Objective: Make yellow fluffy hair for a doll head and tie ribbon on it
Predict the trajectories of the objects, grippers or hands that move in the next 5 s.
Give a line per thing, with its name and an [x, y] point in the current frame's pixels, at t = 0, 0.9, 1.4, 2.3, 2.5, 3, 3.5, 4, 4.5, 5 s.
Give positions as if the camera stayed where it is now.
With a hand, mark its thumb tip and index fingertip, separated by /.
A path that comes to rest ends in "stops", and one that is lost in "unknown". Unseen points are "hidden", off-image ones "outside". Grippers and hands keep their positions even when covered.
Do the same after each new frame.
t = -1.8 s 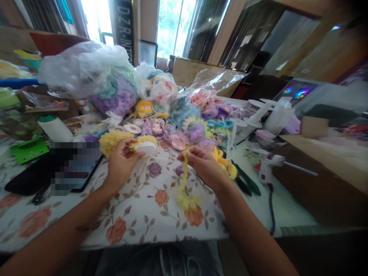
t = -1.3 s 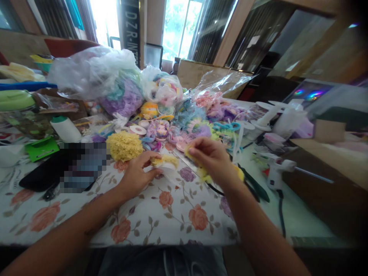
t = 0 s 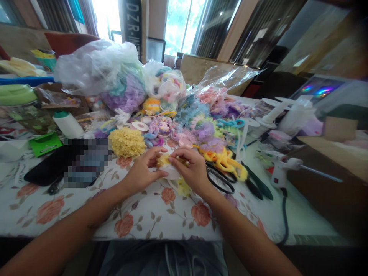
round white doll head with yellow fluff: [166, 166] [167, 168] [167, 168] [169, 170] stops
left hand: [169, 173]/[167, 152] [169, 174]/[169, 154] [168, 172]/[168, 149] [167, 172]/[169, 156] [167, 172]/[169, 157] [169, 172]/[171, 164] [170, 173]/[171, 165] [169, 173]/[171, 162] [169, 174]/[170, 162] [170, 175]/[171, 165]
right hand: [170, 157]/[171, 160] [174, 162]/[175, 164] [176, 159]/[173, 154] [177, 162]/[180, 163] [178, 163]/[180, 165] [180, 163]/[180, 163] [176, 164]/[178, 166] [175, 163]/[176, 163] [176, 161]/[175, 158] [174, 163]/[173, 162]

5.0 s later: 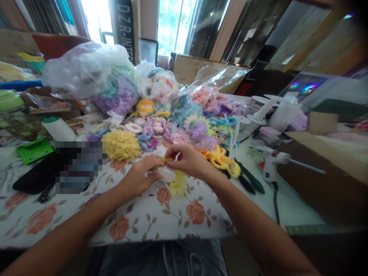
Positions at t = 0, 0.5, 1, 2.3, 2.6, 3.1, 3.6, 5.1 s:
left hand: [164, 175]/[164, 166] [162, 170]/[161, 159] [162, 170]/[158, 159] [162, 171]/[162, 163] [162, 172]/[163, 165] [163, 172]/[163, 164] [163, 172]/[163, 166] [162, 170]/[162, 161]
right hand: [167, 163]/[166, 162] [173, 159]/[176, 157] [174, 159]/[177, 160] [172, 163]/[173, 161] [170, 165]/[173, 163] [172, 162]/[173, 160] [170, 164]/[169, 162] [168, 160]/[166, 152]

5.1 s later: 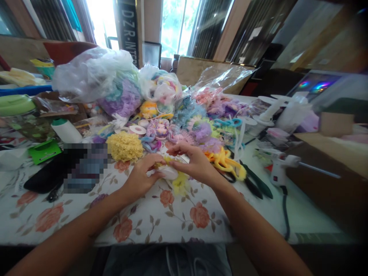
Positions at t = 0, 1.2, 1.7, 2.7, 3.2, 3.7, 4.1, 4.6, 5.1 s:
round white doll head with yellow fluff: [167, 170] [168, 172] [167, 173] [165, 161] [162, 166] [159, 162] [161, 160] [164, 162] [163, 162]
yellow ruffled ribbon strip: [181, 182] [181, 182] [180, 182] [173, 155] [171, 162] [170, 156] [151, 171] [162, 174] [159, 173]
left hand: [166, 173]/[165, 163] [165, 174]/[165, 163] [166, 174]/[165, 163] [165, 167]/[157, 146] [163, 169]/[161, 149] [160, 164]/[156, 146] [158, 164]/[154, 143] [158, 167]/[159, 151] [160, 167]/[154, 148]
right hand: [171, 163]/[169, 155] [167, 164]/[161, 159] [167, 165]/[160, 159] [168, 170]/[169, 159] [169, 171]/[168, 158] [174, 161]/[175, 159] [156, 191]/[150, 185] [191, 161]/[180, 157] [174, 188]/[168, 156]

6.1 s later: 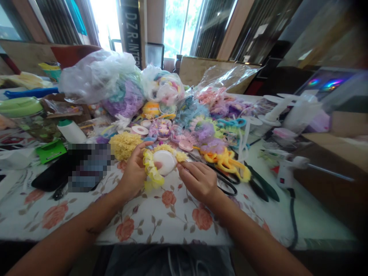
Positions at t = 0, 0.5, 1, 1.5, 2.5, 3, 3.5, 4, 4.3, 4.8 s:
round white doll head with yellow fluff: [164, 161] [165, 159] [165, 161] [168, 169] [169, 172] [171, 172] [170, 175] [169, 175] [170, 176] [168, 169]
yellow ruffled ribbon strip: [152, 171] [157, 169] [155, 169] [158, 174] [159, 178] [161, 179] [161, 180] [160, 180] [160, 185] [159, 179]
left hand: [161, 163]/[151, 142] [157, 165]/[158, 148] [160, 164]/[154, 145] [167, 172]/[162, 149] [167, 175]/[165, 162] [165, 174]/[169, 157] [166, 175]/[166, 164] [167, 175]/[165, 163] [168, 178]/[165, 167] [162, 168]/[161, 160]
right hand: [181, 172]/[173, 171] [179, 164]/[176, 165] [178, 163]/[179, 165] [171, 175]/[165, 157] [170, 183]/[164, 159] [179, 176]/[172, 155] [172, 184]/[163, 164] [169, 186]/[164, 159] [173, 185]/[165, 162] [260, 163]/[259, 156]

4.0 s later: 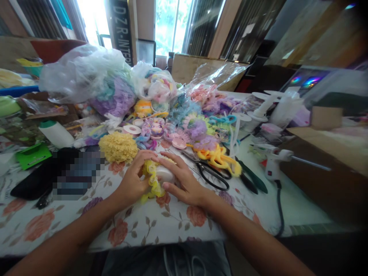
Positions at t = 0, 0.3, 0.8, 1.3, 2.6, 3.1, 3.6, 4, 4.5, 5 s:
round white doll head with yellow fluff: [163, 175] [164, 176] [161, 168] [153, 153] [147, 154] stops
yellow ruffled ribbon strip: [153, 180] [153, 185] [152, 179] [149, 167] [144, 168] stops
white hot glue gun: [275, 159] [275, 159] [275, 159] [275, 159] [183, 173] [186, 173] [189, 172] [189, 170] [183, 172] [187, 172]
left hand: [160, 175]/[158, 162] [162, 177]/[158, 167] [155, 168]/[154, 159] [142, 159]/[151, 148] [140, 160]/[149, 151] [141, 159]/[148, 150] [142, 157]/[148, 150] [141, 157]/[146, 148] [140, 159]/[148, 149] [143, 158]/[147, 149]
right hand: [163, 186]/[157, 159] [166, 185]/[158, 161] [250, 158]/[249, 151] unknown

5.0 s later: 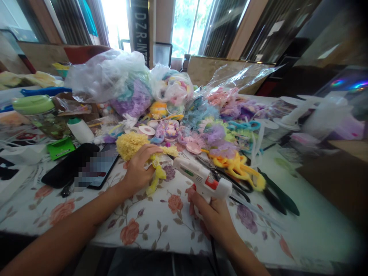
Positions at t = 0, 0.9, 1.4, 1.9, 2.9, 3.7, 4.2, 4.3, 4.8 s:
round white doll head with yellow fluff: [162, 156] [162, 157] [163, 156] [160, 154] hidden [161, 164] [168, 168] stops
yellow ruffled ribbon strip: [158, 172] [157, 172] [156, 171] [152, 166] hidden [177, 173] [183, 178] stops
white hot glue gun: [206, 181] [202, 181] [210, 180] [225, 175] [311, 178] stops
left hand: [158, 160]/[163, 151] [158, 160]/[162, 151] [159, 161]/[158, 149] [160, 158]/[152, 144] unknown
right hand: [188, 188]/[190, 204] [186, 189]/[188, 207] [191, 187]/[192, 200] [203, 189]/[197, 186] [270, 172]/[274, 179] [171, 160]/[174, 162] [179, 160]/[182, 162] [180, 161]/[182, 163] [182, 162]/[183, 166]

